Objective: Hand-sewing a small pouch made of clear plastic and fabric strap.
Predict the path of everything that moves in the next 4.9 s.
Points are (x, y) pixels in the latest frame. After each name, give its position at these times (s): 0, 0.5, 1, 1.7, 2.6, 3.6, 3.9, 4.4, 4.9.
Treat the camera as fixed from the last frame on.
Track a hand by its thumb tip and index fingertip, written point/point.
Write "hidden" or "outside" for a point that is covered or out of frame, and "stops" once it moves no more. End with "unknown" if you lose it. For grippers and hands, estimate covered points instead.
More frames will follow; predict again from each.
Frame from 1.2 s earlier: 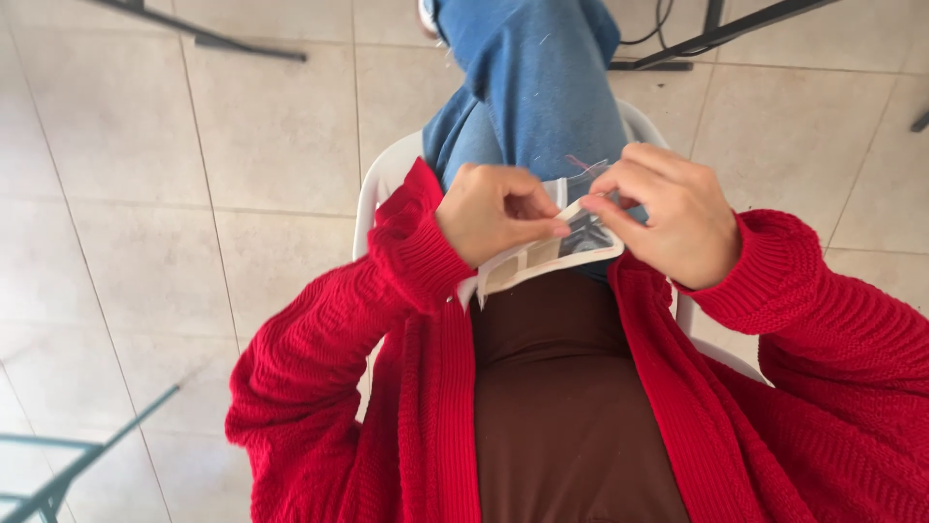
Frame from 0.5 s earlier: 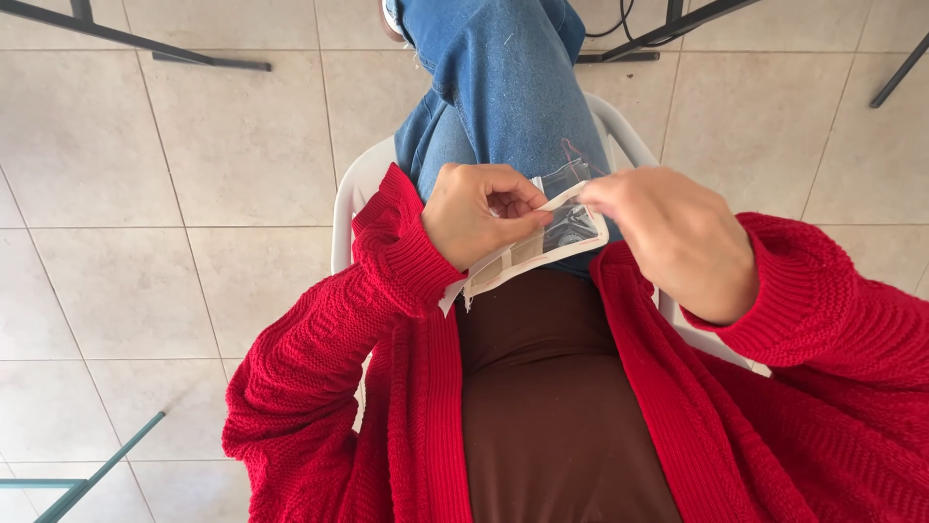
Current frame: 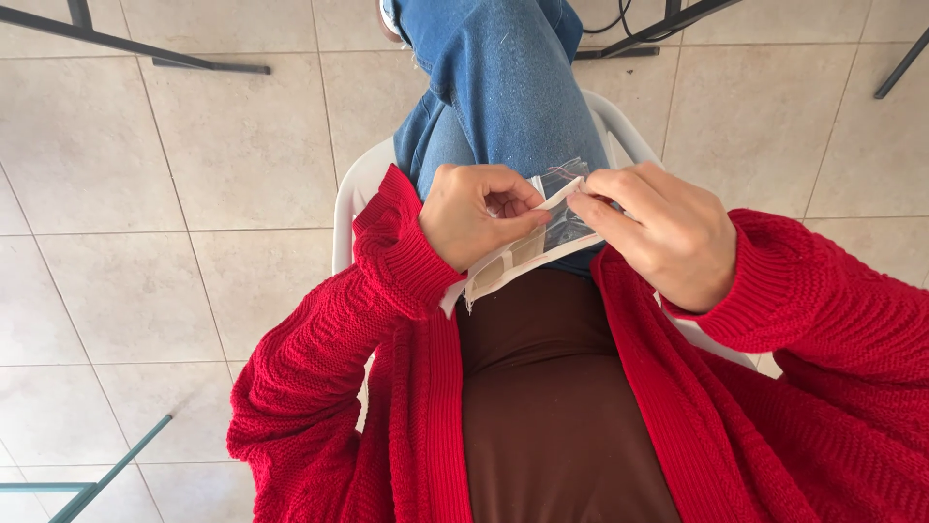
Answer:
clear plastic pouch with cream fabric trim: (534, 235) (534, 233) (531, 232) (529, 230) (545, 231) (557, 253) (556, 255) (554, 238) (556, 226)
sewing needle with pink thread: (576, 189) (575, 186) (571, 196) (557, 203) (603, 156) hidden hidden (579, 203) (580, 189)
left hand: (551, 216)/(536, 217) (547, 215)/(537, 215) (549, 212)/(535, 215) (541, 214)/(537, 207) (560, 222)/(554, 221) (566, 250)/(566, 249) (572, 250)/(570, 247) (569, 227)/(568, 214) (547, 203)/(549, 199)
right hand: (602, 179)/(576, 193) (592, 164)/(577, 187) (586, 190)/(580, 202) (575, 210)/(577, 236) (618, 184)/(605, 147) unknown

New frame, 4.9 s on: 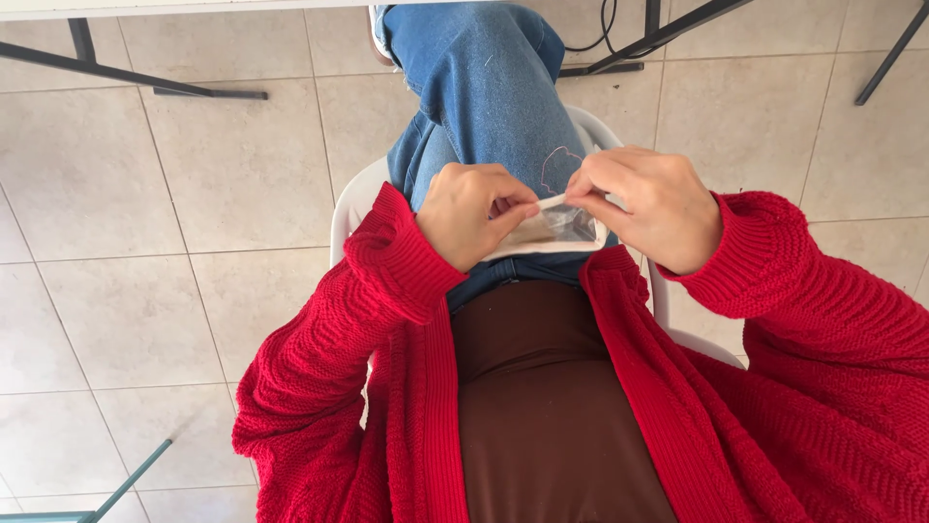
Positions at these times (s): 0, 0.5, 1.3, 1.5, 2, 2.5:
sewing needle with pink thread: (563, 192) (551, 184) (552, 189) (551, 192) (550, 188) (522, 176)
right hand: (572, 190)/(582, 196) (560, 187)/(561, 189) (558, 189)/(558, 191) (556, 193)/(556, 195) (558, 178)/(551, 167) (530, 165)/(532, 193)

